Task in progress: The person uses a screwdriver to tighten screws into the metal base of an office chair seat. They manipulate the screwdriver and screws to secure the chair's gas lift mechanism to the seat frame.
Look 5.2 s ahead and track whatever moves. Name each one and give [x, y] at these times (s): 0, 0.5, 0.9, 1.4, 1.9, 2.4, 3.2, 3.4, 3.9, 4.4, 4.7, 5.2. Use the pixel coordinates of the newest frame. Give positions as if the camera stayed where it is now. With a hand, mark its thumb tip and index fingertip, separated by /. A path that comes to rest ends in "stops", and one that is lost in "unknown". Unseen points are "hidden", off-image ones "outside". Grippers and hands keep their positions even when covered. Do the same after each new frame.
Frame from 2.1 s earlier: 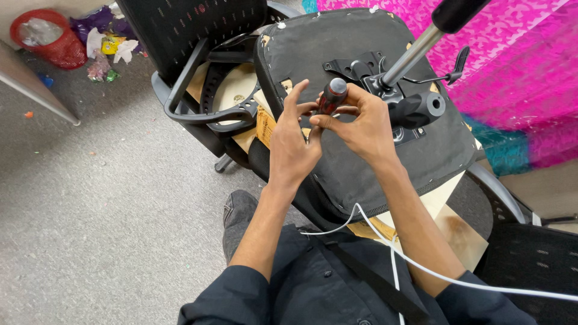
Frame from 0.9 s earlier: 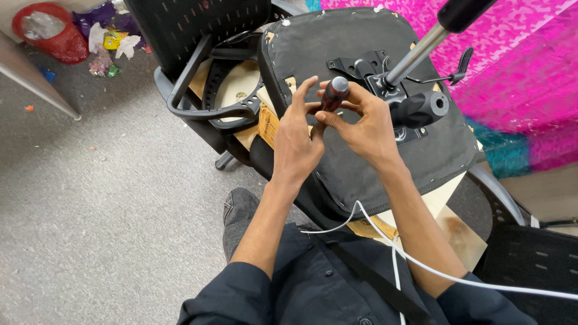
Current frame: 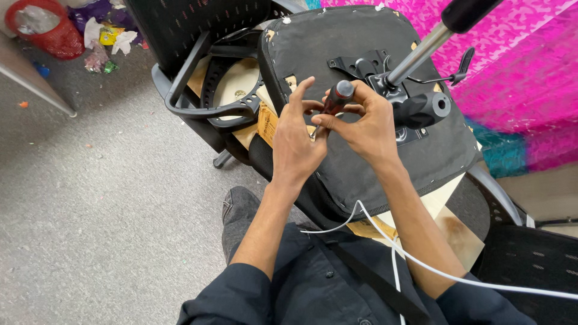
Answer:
red and black screwdriver: [331, 107] [331, 107] [332, 107] [328, 105] [327, 107] [331, 107] [328, 93] [330, 99] [330, 100] [328, 100] stops
left hand: [323, 125]/[309, 79] [323, 125]/[311, 80] [322, 126]/[311, 81] [320, 125]/[308, 81] [320, 126]/[307, 79] [322, 122]/[307, 78] [328, 110]/[316, 82] [324, 112]/[319, 76] [325, 117]/[312, 77] [323, 120]/[314, 78] [320, 122]/[314, 77] [319, 123]/[314, 79]
right hand: [316, 121]/[329, 98] [317, 119]/[324, 86] [315, 122]/[326, 91] [317, 120]/[332, 94] [318, 120]/[333, 90] [315, 118]/[331, 96] [317, 96]/[332, 86] [318, 110]/[327, 79] [316, 119]/[319, 81] [315, 115]/[334, 91] [317, 116]/[326, 90] [316, 118]/[321, 93]

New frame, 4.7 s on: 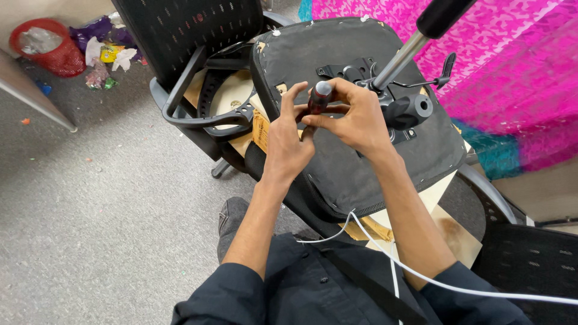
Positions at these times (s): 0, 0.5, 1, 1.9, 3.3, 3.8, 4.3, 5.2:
red and black screwdriver: [317, 105] [315, 106] [317, 108] [323, 108] [317, 106] [318, 109] [317, 100] [334, 116]
left hand: [311, 126]/[303, 83] [309, 127]/[303, 85] [311, 129]/[305, 89] [315, 127]/[309, 87] [303, 122]/[305, 76] [301, 124]/[312, 83] [307, 119]/[317, 81] [311, 132]/[334, 89]
right hand: [307, 121]/[315, 96] [306, 122]/[310, 98] [304, 121]/[320, 100] [307, 122]/[329, 100] [295, 119]/[316, 106] [297, 117]/[323, 111] [303, 109]/[318, 92] [318, 107]/[336, 102]

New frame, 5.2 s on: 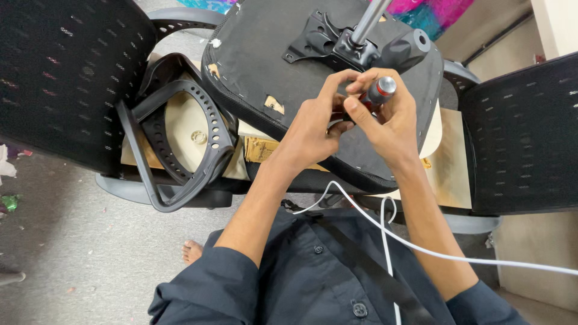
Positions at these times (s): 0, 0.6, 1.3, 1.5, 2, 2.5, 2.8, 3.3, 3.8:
red and black screwdriver: [370, 101] [354, 104] [367, 105] [364, 104] [361, 96] [371, 98] [367, 99] [362, 100] [369, 98]
left hand: [342, 128]/[356, 72] [356, 124]/[347, 100] [358, 125]/[347, 116] [352, 122]/[350, 108] [354, 119]/[344, 100] [353, 119]/[352, 106] [354, 121]/[352, 101] [359, 119]/[349, 102] [350, 119]/[351, 111]
right hand: [349, 102]/[362, 85] [380, 62]/[359, 81] [394, 65]/[373, 93] [389, 67]/[374, 86] [378, 55]/[366, 81] [390, 57]/[378, 85] [404, 55]/[375, 80] [396, 59]/[368, 77] [399, 59]/[372, 89]

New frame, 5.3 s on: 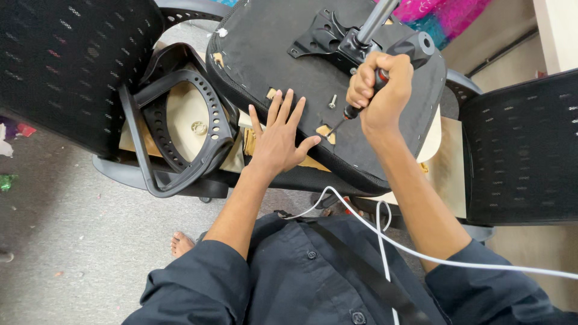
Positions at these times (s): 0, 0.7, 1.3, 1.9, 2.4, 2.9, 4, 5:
red and black screwdriver: [359, 103] [358, 103] [357, 106] [372, 107] [359, 104] [369, 106] [364, 102] [366, 102]
right hand: [388, 58]/[377, 84] [384, 59]/[373, 97] [395, 73]/[367, 98] [414, 66]/[397, 103] [387, 56]/[382, 92] [418, 60]/[396, 88] [396, 59]/[391, 94] [421, 61]/[387, 76]

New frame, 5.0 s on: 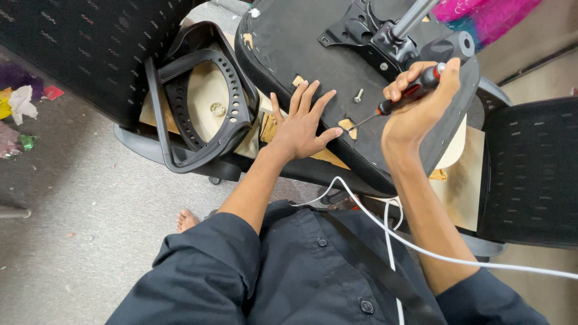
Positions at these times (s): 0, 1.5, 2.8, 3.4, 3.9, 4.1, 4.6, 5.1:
red and black screwdriver: [396, 100] [391, 100] [397, 133] [382, 103] [358, 128] [343, 127] [331, 121] [337, 122]
silver screw: [359, 96] [359, 96] [359, 96] [362, 100] [330, 97] [317, 94] [306, 88] [314, 91]
left hand: [340, 134]/[330, 92] [341, 133]/[331, 92] [335, 130]/[314, 79] [289, 70]/[252, 66] [292, 91]/[259, 85] [290, 87]/[235, 68] [298, 85]/[304, 71] [316, 97]/[307, 85]
right hand: [463, 63]/[423, 75] [440, 54]/[411, 84] [376, 107]/[375, 102] [366, 103]/[365, 96] [333, 111]/[333, 104] [317, 98]/[318, 96] [308, 94]/[310, 92] [322, 92]/[321, 85]

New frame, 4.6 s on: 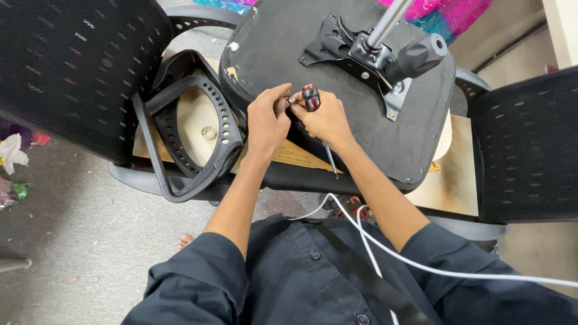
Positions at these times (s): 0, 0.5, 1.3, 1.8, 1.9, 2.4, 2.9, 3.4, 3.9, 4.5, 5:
left hand: [282, 99]/[286, 85] [302, 108]/[291, 97] [298, 96]/[293, 97] [295, 101]/[292, 94] [294, 100]/[291, 91] [288, 103]/[296, 93] [299, 103]/[297, 91] [293, 108]/[279, 64] [298, 108]/[283, 84] [293, 103]/[292, 100] [299, 102]/[287, 102]
right hand: [293, 106]/[295, 103] [307, 102]/[305, 96] [310, 99]/[309, 94] stops

